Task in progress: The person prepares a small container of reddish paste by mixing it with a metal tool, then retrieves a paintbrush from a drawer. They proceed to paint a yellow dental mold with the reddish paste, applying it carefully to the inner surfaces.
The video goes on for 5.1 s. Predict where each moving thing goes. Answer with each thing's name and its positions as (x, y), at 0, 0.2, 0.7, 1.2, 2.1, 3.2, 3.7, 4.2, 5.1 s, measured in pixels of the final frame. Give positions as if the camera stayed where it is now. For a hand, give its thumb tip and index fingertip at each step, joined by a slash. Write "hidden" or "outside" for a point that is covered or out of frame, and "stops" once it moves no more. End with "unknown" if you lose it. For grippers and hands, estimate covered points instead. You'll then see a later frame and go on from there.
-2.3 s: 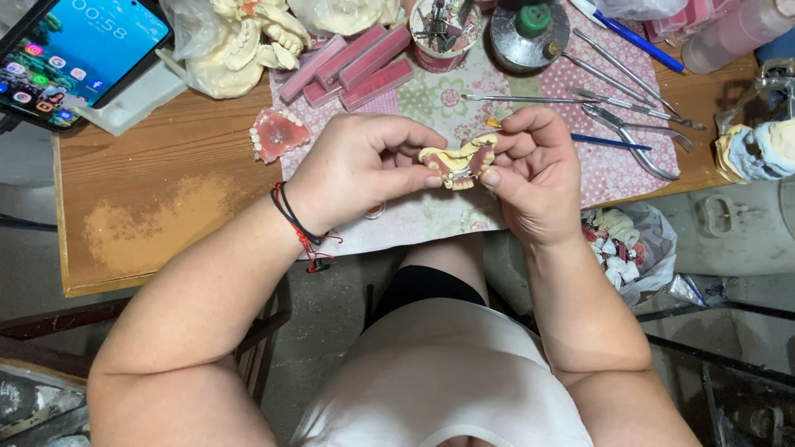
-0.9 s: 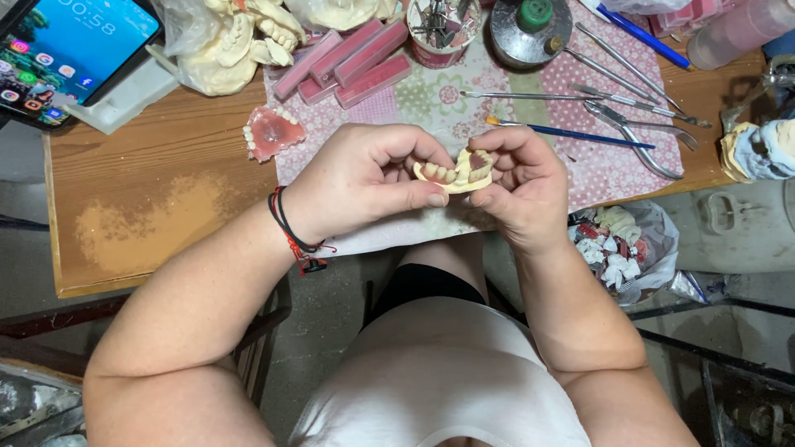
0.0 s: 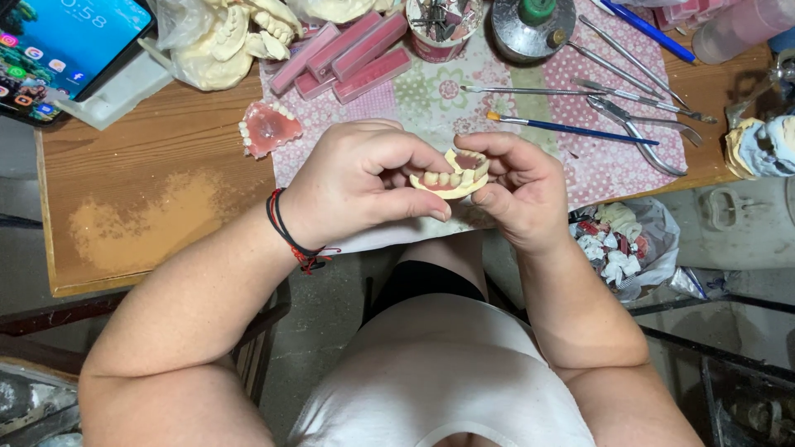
yellow dental mold: (455, 181) (455, 183) (458, 170) (468, 158) (458, 152) (457, 153) (454, 154) (446, 159) (447, 160)
partial denture with metal frame: (451, 174) (452, 175) (461, 180) (474, 175) (464, 160) (460, 160) (400, 106) (397, 120) (392, 126)
blue paintbrush: (573, 129) (573, 129) (573, 129) (573, 129) (573, 129) (573, 129) (573, 129) (573, 129) (664, 102)
left hand: (455, 213)/(447, 175) (457, 215)/(446, 180) (454, 218)/(450, 179) (452, 184)/(454, 167) (449, 189)/(447, 165) (449, 185)/(442, 166) (400, 140)/(390, 116) (394, 156)/(386, 133) (373, 215)/(373, 179)
right hand: (476, 194)/(469, 140) (475, 196)/(467, 139) (474, 204)/(474, 132) (471, 189)/(492, 129) (467, 180)/(460, 107) (468, 180)/(460, 110) (463, 180)/(471, 110) (460, 176)/(456, 117) (613, 138)/(660, 114)

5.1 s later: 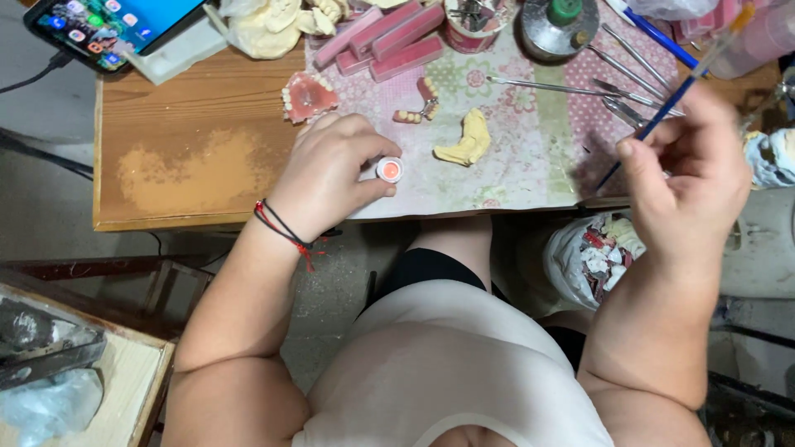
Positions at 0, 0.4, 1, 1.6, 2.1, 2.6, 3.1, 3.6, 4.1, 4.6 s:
yellow dental mold: (467, 142) (467, 142) (467, 142) (467, 142) (467, 142) (468, 146) (482, 133) (475, 139) (475, 131) (473, 131)
small container of reddish paste: (390, 170) (407, 158) (420, 171) (427, 174) (401, 167) stops
blue paintbrush: (674, 98) (667, 211) (500, 213) (529, 194) (577, 142) (607, 143) (654, 154) (655, 167) (597, 173) (579, 127)
left hand: (394, 189)/(398, 155) (413, 172)/(411, 141) (428, 180)/(422, 153) (438, 191)/(425, 158) (421, 186)/(410, 133) (432, 161)/(488, 131) (455, 169)/(493, 120) (449, 173)/(485, 124) (462, 181)/(478, 117) (460, 179)/(468, 108)
right hand: (626, 133)/(670, 112) (605, 189)/(606, 163) (470, 200)/(465, 194) (493, 185)/(488, 181) (592, 136)/(557, 137) (624, 135)/(592, 135) (615, 143)/(595, 141) (594, 152)/(578, 153) (538, 156)/(541, 158) (529, 120)/(523, 132)

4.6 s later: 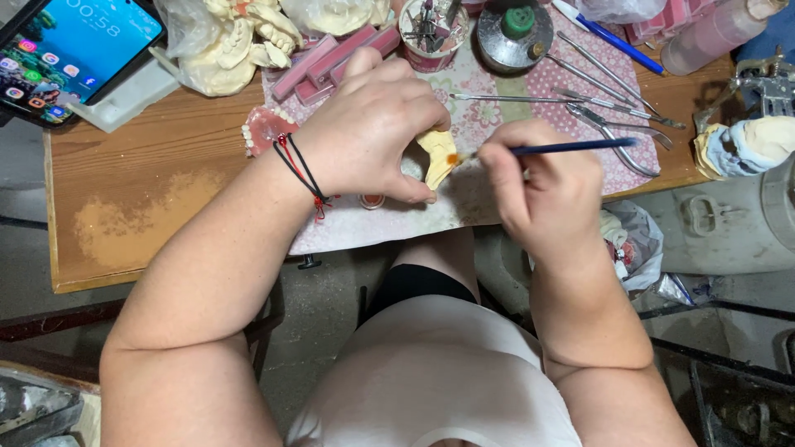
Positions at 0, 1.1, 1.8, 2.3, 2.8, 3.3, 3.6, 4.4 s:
yellow dental mold: (439, 155) (448, 172) (446, 172) (443, 173) (443, 152) (419, 54) (423, 65) (434, 97)
blue paintbrush: (540, 149) (624, 178) (567, 293) (580, 277) (597, 269) (446, 180) (446, 184) (597, 186)
left hand: (431, 203)/(431, 134) (418, 203)/(467, 150) (413, 201)/(468, 150) (413, 201)/(467, 150) (420, 185)/(462, 131) (436, 112)/(413, 35) (439, 131)/(409, 37) (444, 168)/(429, 66)
right hand: (491, 146)/(487, 156) (595, 168)/(575, 166) (526, 283)/(521, 252) (543, 266)/(532, 241) (558, 253)/(543, 231) (408, 183)/(406, 190) (411, 187)/(409, 191) (540, 163)/(534, 148)

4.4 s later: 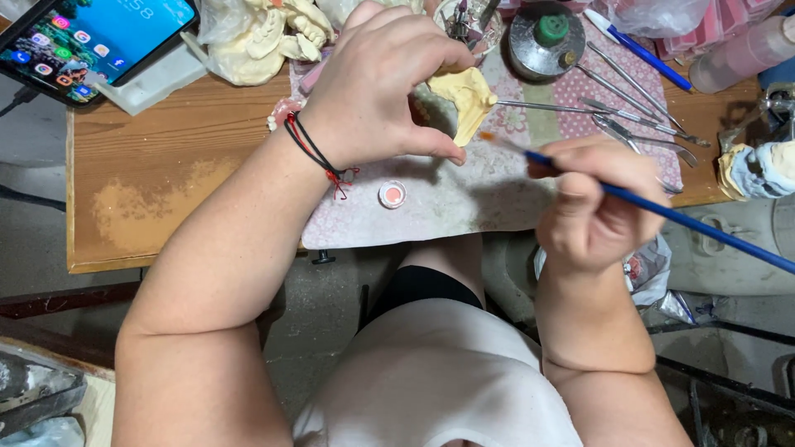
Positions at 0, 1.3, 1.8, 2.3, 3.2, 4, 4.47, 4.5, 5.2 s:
yellow dental mold: (467, 99) (472, 149) (472, 158) (469, 159) (466, 150) (463, 151) (461, 147) (460, 145) (465, 61)
blue paintbrush: (634, 199) (669, 197) (668, 191) (662, 194) (571, 293) (665, 223) (654, 198) (654, 200) (481, 198)
left hand: (470, 172)/(465, 68) (440, 185)/(494, 119) (439, 184)/(498, 133) (435, 188)/(495, 137) (435, 188)/(487, 127) (441, 202)/(476, 131) (440, 202)/(470, 127) (441, 199)/(469, 124) (456, 121)/(443, 73)
right hand: (577, 172)/(569, 156) (633, 188)/(609, 169) (629, 183)/(608, 171) (620, 188)/(600, 175) (534, 277)/(523, 245) (608, 203)/(597, 185) (616, 177)/(599, 176) (623, 184)/(606, 177) (439, 194)/(438, 195)

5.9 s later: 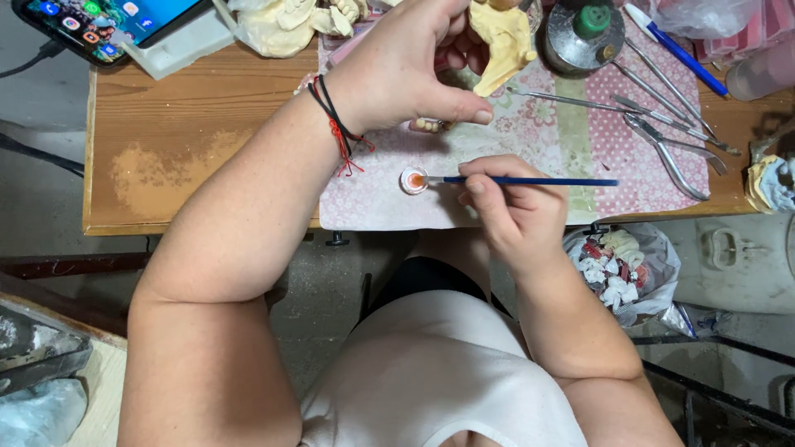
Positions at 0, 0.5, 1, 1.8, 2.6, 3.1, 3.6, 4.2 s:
yellow dental mold: (503, 43) (503, 41) (513, 88) (511, 93) (508, 104) (508, 112) (519, 97) (517, 88)
blue paintbrush: (514, 181) (637, 144) (667, 151) (640, 162) (638, 174) (640, 173) (618, 189) (610, 193)
left hand: (495, 117)/(497, 40) (494, 107)/(465, 41) (489, 148)/(529, 56) (484, 145)/(537, 52) (482, 148)/(547, 64) (478, 153)/(546, 71) (491, 167)/(536, 66) (494, 164)/(526, 55)
right hand: (475, 173)/(465, 170) (633, 138)/(615, 133) (623, 127)/(610, 118) (594, 137)/(582, 130) (593, 147)/(583, 138) (588, 144)/(578, 138) (567, 159)/(562, 151) (568, 162)/(561, 153)

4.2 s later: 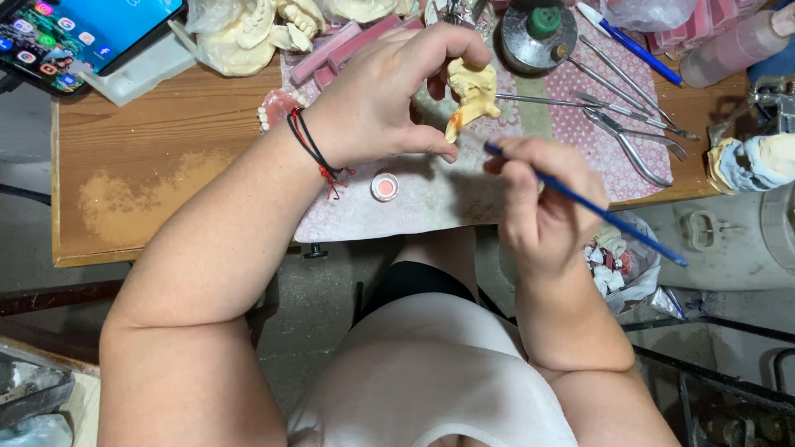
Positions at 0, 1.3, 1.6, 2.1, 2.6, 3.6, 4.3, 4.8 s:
yellow dental mold: (472, 94) (471, 104) (469, 99) (459, 38) (460, 33) (465, 70) (464, 70) (463, 52)
blue paintbrush: (565, 190) (548, 190) (569, 201) (472, 197) (507, 204) (572, 164) (536, 186) (586, 186)
left hand: (459, 168)/(476, 63) (448, 146)/(503, 62) (450, 146)/(499, 57) (464, 96)/(431, 44) (469, 106)/(412, 49) (478, 131)/(474, 19) (456, 126)/(480, 20) (471, 123)/(458, 12)
right hand: (522, 163)/(518, 155) (501, 168)/(495, 153) (513, 174)/(506, 162) (431, 193)/(426, 189) (463, 195)/(451, 187) (524, 138)/(508, 124) (495, 162)/(488, 145) (551, 160)/(539, 131)

